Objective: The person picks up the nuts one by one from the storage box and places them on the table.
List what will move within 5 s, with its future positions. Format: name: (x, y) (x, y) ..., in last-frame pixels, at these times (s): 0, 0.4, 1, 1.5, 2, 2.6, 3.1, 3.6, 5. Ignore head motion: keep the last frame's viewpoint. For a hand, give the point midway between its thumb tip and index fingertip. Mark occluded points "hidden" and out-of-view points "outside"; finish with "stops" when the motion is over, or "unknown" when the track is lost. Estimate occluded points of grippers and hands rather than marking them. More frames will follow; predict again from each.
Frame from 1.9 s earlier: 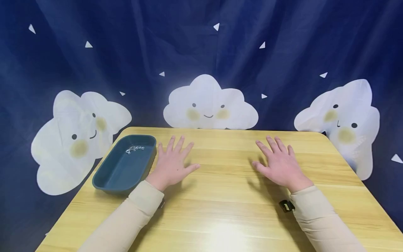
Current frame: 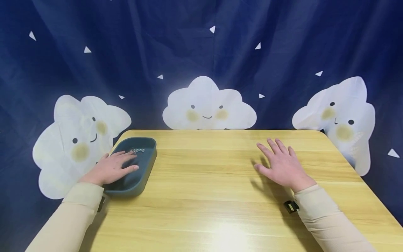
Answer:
dark blue plastic storage box: (129, 167) (129, 166) (132, 165) (147, 163) (160, 166) (174, 167) (193, 173) (212, 177) (224, 180)
left hand: (135, 162) (132, 161) (133, 161) (141, 169) (151, 182) (157, 199) (173, 205) (191, 209) (204, 212)

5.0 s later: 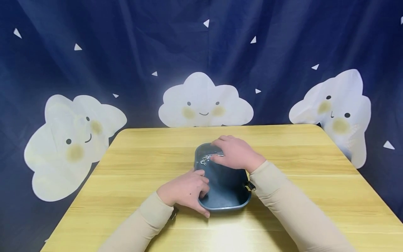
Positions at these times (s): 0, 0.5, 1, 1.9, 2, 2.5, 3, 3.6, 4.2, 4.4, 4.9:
silver metal nut: (203, 162) (203, 162) (203, 162) hidden hidden hidden hidden (205, 162) (220, 152) (226, 148) (240, 150)
right hand: (210, 152) (203, 158) (201, 163) (204, 169) (203, 169) (205, 169) (206, 170) (207, 164) (220, 151) (227, 150) (242, 151)

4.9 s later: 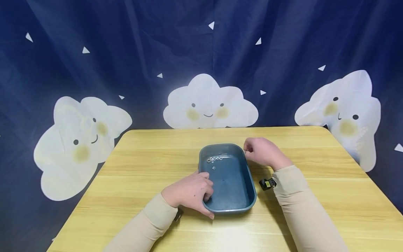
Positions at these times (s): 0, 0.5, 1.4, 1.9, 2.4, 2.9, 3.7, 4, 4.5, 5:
silver metal nut: (245, 151) (251, 157) (255, 159) hidden hidden hidden (255, 160) stops
right hand: (247, 152) (253, 159) (255, 159) (252, 156) (243, 153) (228, 156) (213, 163) (212, 167) (215, 171) (215, 173)

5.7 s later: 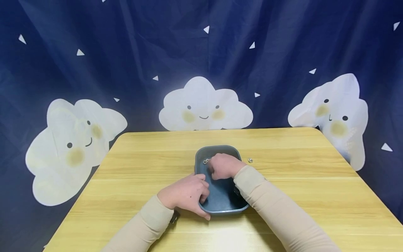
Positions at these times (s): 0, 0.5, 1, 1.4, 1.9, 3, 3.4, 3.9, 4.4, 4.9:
small silver metal nut: (212, 170) (211, 165) (217, 158) (230, 152) (246, 154) (253, 160) (253, 160) hidden hidden hidden
right hand: (215, 174) (213, 168) (220, 160) (232, 153) (249, 156) (254, 161) (253, 160) (249, 154) (241, 154) (223, 160)

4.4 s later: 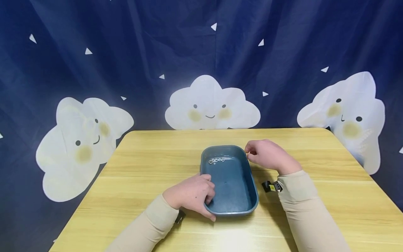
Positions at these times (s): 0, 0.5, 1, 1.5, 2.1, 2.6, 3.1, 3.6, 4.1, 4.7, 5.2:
silver metal nut: (211, 162) (211, 162) (211, 162) (211, 162) (212, 164) (212, 166) (213, 163) (222, 157) (241, 151) (260, 154) (263, 160)
right hand: (247, 155) (229, 160) (215, 163) (212, 166) (213, 169) (214, 172) (216, 169) (226, 158) (242, 152) (261, 156) (265, 161)

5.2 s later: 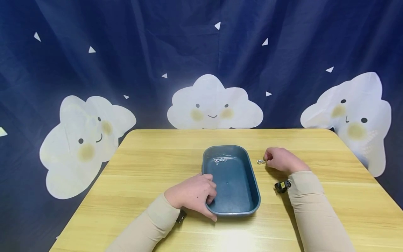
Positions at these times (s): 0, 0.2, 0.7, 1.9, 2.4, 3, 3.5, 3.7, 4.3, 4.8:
right hand: (267, 162) (266, 162) (264, 159) (232, 158) (220, 162) (218, 163) (221, 168) (222, 168) (225, 170) (222, 167)

